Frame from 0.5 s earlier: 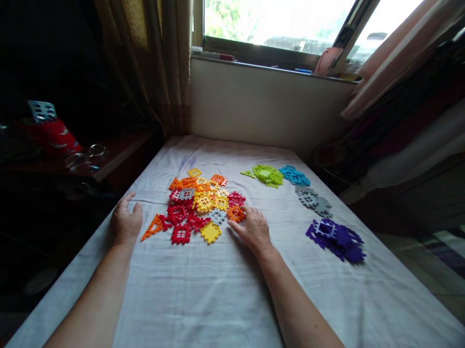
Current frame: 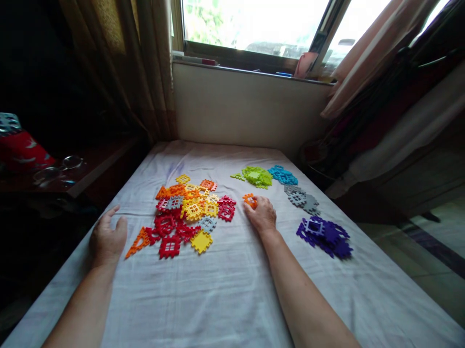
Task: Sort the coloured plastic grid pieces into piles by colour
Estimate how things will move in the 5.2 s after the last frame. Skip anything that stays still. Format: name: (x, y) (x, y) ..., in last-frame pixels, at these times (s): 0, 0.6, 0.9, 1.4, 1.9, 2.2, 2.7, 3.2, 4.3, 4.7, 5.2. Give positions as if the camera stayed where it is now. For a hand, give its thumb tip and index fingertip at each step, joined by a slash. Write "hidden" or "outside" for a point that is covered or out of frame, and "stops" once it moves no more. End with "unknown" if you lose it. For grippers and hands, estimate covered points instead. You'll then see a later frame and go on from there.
orange open frame piece: (209, 185) (209, 185) (209, 185) (207, 185) (240, 197) (223, 194) (262, 198) (262, 201) (267, 203) hidden hidden
orange square grid piece: hidden hidden hidden hidden hidden hidden hidden hidden (201, 209) (248, 196) (266, 197)
left hand: (122, 216)/(117, 207) (125, 218)/(123, 209) (127, 217)/(125, 209) (134, 221)/(135, 214) stops
right hand: (246, 205)/(250, 200) (227, 226)/(228, 214) (229, 216)/(226, 207) (211, 190)/(207, 186) (245, 196)/(244, 193) (226, 199)/(226, 197) (261, 203)/(262, 198) (261, 205)/(258, 201) (201, 214)/(203, 209) (253, 195)/(252, 194) (262, 195)/(260, 194)

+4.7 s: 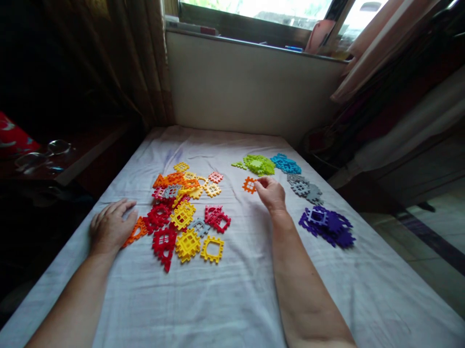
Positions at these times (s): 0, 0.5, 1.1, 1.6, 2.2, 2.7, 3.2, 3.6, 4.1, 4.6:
orange square grid piece: (249, 185) (267, 185) (268, 191) hidden hidden hidden hidden hidden hidden hidden
orange perforated piece: (215, 177) (215, 177) (216, 178) (257, 187) (260, 190) stops
orange grid piece: hidden hidden hidden hidden hidden (203, 180) (205, 180) (280, 185) (272, 192) (272, 191)
right hand: (254, 183)/(253, 183) (264, 184)/(262, 183) (217, 181)/(218, 180) (257, 190)/(258, 187) (259, 193)/(261, 190) (210, 189)/(205, 182) (214, 184)/(211, 184) (282, 188)/(279, 186) (268, 188)/(263, 186) (181, 178)/(180, 170)

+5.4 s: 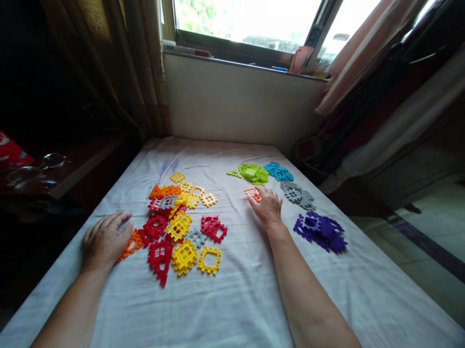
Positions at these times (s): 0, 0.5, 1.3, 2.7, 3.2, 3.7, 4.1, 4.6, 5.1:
orange lattice piece: (170, 190) (170, 190) (169, 196) (264, 200) hidden hidden hidden hidden hidden
small orange grid piece: hidden hidden hidden (176, 198) (193, 192) (262, 205) (262, 203) hidden hidden
orange triangle piece: (155, 193) (155, 193) (155, 193) (155, 193) (155, 193) (155, 193) (155, 193) (154, 194) (268, 198)
right hand: (248, 197)/(252, 189) (241, 199)/(243, 190) (170, 201)/(169, 194) (196, 201)/(192, 197) (194, 197)/(194, 191) (256, 209)/(256, 204) (203, 196)/(200, 190) (154, 197)/(159, 193) (269, 201)/(270, 200)

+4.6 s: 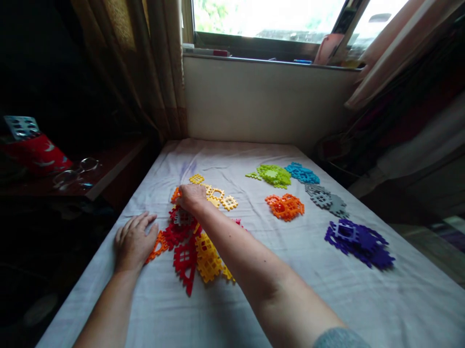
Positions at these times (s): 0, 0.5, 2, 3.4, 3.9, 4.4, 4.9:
orange triangle piece: (177, 195) (294, 202) hidden hidden hidden hidden hidden
grey gear-shaped piece: (229, 250) (229, 250) (229, 250) (303, 212) (340, 200) hidden hidden
grey window piece: (183, 218) (183, 218) (183, 218) (183, 218) (183, 218) (185, 217) (247, 232)
left hand: (154, 224)/(155, 217) (154, 221)/(153, 216) (197, 244)/(199, 235) (227, 231)/(227, 214) (157, 222)/(157, 214) (179, 221)/(176, 206) (231, 232)/(221, 215)
right hand: (176, 198)/(181, 195) (296, 205)/(296, 204) (250, 237)/(243, 231) (290, 205)/(287, 198) (330, 195)/(329, 192) (305, 202)/(299, 196) (265, 230)/(259, 213)

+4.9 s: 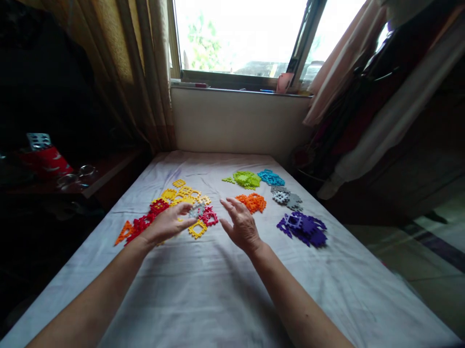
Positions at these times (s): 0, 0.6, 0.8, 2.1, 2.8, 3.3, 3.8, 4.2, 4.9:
grey window piece: (196, 210) (289, 189) (288, 195) (283, 189) hidden hidden hidden hidden hidden
yellow square grid piece: hidden hidden hidden hidden hidden (179, 199) (201, 183) (206, 177) (207, 178)
left hand: (195, 219)/(191, 209) (165, 207)/(163, 201) (161, 213)/(157, 205) (201, 186)/(200, 185) (181, 192)/(182, 193) (188, 212)/(184, 205) (203, 188)/(198, 182) (207, 180)/(202, 173) (178, 187)/(174, 185)
right hand: (223, 218)/(219, 204) (291, 192)/(293, 189) (294, 196)/(296, 195) (233, 223)/(226, 223) (234, 211)/(232, 211) (229, 198)/(225, 198) (233, 196)/(229, 195) stops

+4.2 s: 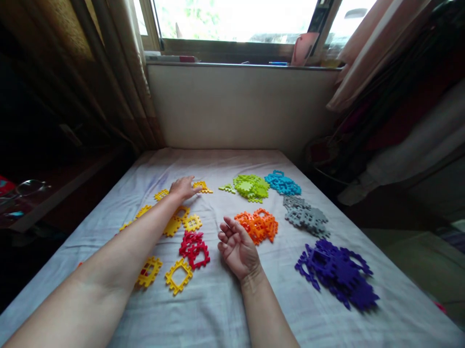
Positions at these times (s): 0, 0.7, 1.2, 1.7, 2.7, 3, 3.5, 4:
yellow square frame piece: (161, 195) (161, 196) (176, 187) (195, 185) (195, 185) hidden hidden hidden
yellow open grid piece: hidden hidden (169, 208) (169, 208) (183, 191) (192, 189) stops
yellow lattice piece: hidden hidden hidden hidden hidden hidden (145, 214) (169, 197)
left hand: (200, 189)/(193, 179) (162, 200)/(158, 197) (179, 193)/(171, 187) (185, 188)/(181, 183) (184, 189)/(178, 188) (188, 186)/(183, 185) (150, 217)/(151, 209) (174, 194)/(171, 192)

